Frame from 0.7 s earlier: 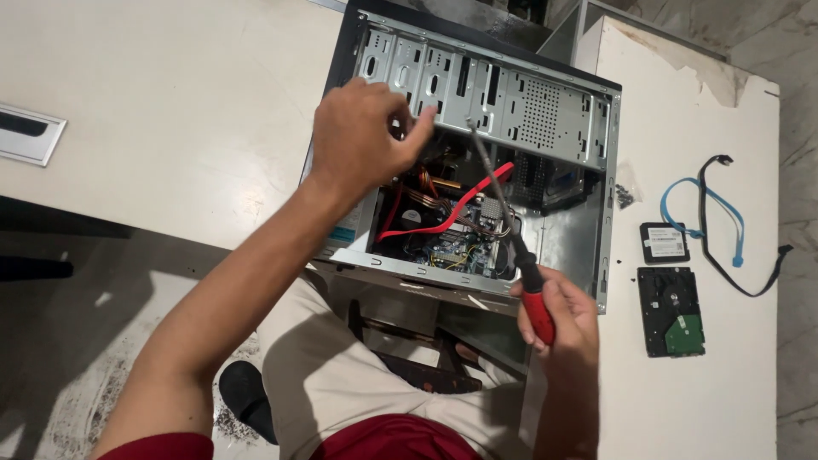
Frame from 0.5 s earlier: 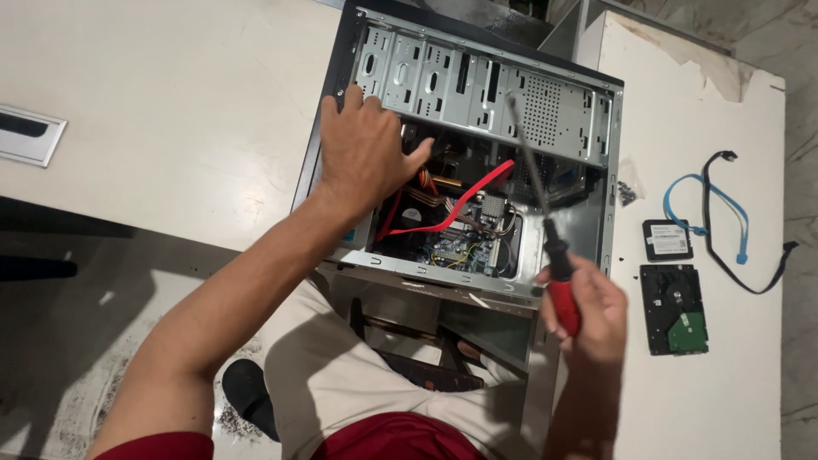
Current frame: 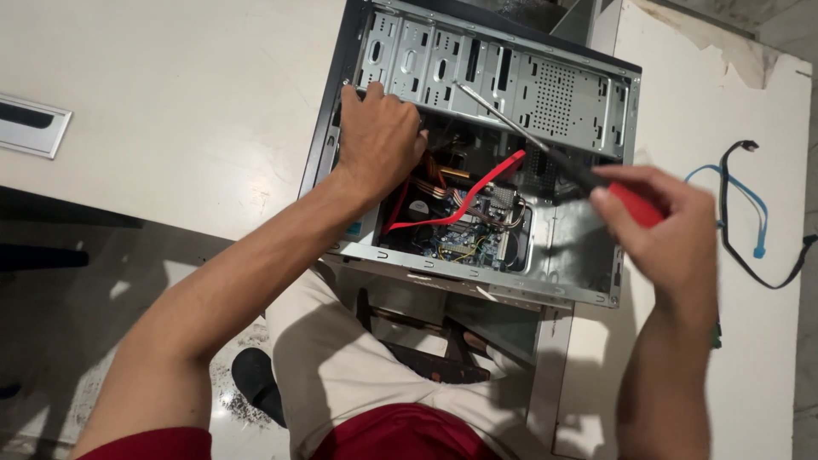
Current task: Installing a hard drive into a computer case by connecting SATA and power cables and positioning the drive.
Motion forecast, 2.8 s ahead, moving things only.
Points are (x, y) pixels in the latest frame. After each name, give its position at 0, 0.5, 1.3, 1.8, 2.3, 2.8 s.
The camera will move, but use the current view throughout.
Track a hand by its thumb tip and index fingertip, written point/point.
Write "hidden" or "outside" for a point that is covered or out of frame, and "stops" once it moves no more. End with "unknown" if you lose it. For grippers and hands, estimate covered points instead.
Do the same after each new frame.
red and black screwdriver: (578, 175) (559, 126) hidden hidden (544, 45) (627, 76)
left hand: (428, 135)/(392, 142) (433, 136)/(395, 140) (430, 134)/(394, 138) (432, 136)/(394, 143) (434, 138)/(394, 138) (463, 101)/(433, 108)
right hand: (598, 199)/(592, 179) (587, 139)/(581, 126) unknown

